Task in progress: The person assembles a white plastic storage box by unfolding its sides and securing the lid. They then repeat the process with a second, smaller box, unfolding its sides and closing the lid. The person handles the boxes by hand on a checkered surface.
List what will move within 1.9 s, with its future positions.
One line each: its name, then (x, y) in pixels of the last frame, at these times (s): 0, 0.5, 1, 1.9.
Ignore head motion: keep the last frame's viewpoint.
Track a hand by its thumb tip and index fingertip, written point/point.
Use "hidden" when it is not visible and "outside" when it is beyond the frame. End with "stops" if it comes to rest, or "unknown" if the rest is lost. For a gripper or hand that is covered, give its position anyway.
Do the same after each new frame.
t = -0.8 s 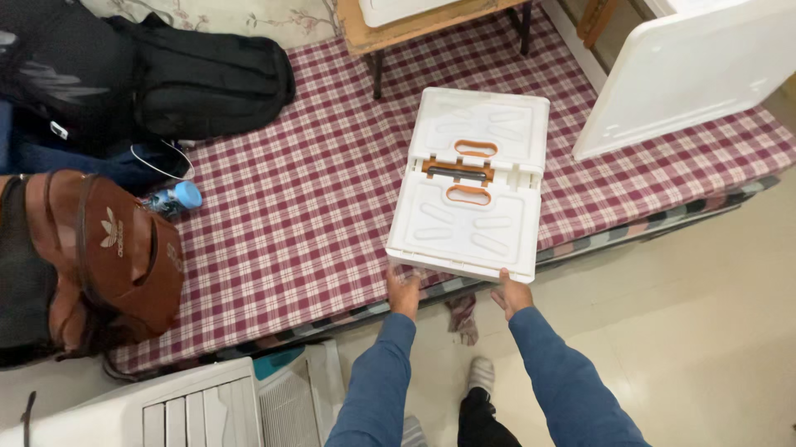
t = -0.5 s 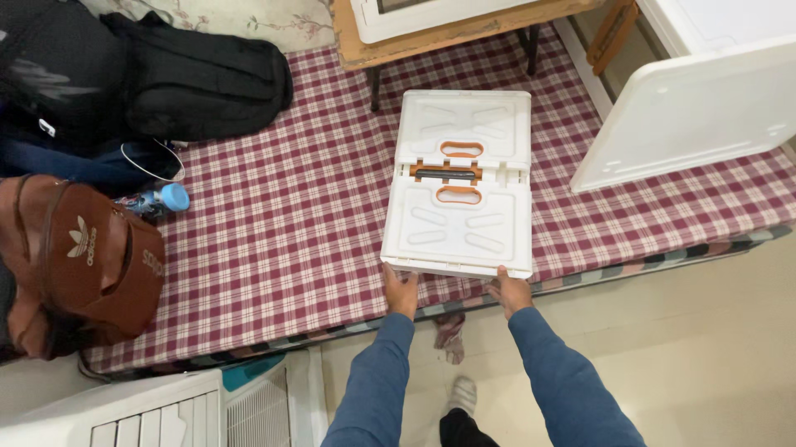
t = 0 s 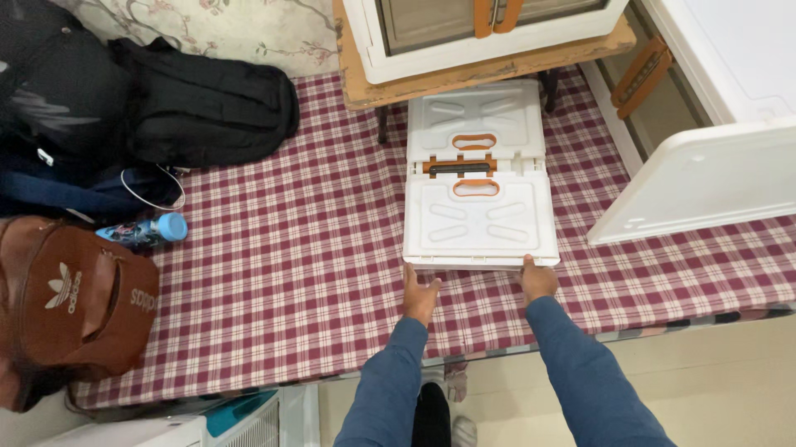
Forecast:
folded white plastic storage box with orange handles: (479, 171) (493, 130) (498, 130) (540, 118)
left hand: (440, 278)/(407, 259) (459, 242)/(436, 221) (478, 220)/(448, 195) (574, 228)/(556, 198)
right hand: (528, 255)/(528, 257) (538, 203)/(546, 202) (539, 187)/(554, 171) (612, 187)/(605, 174)

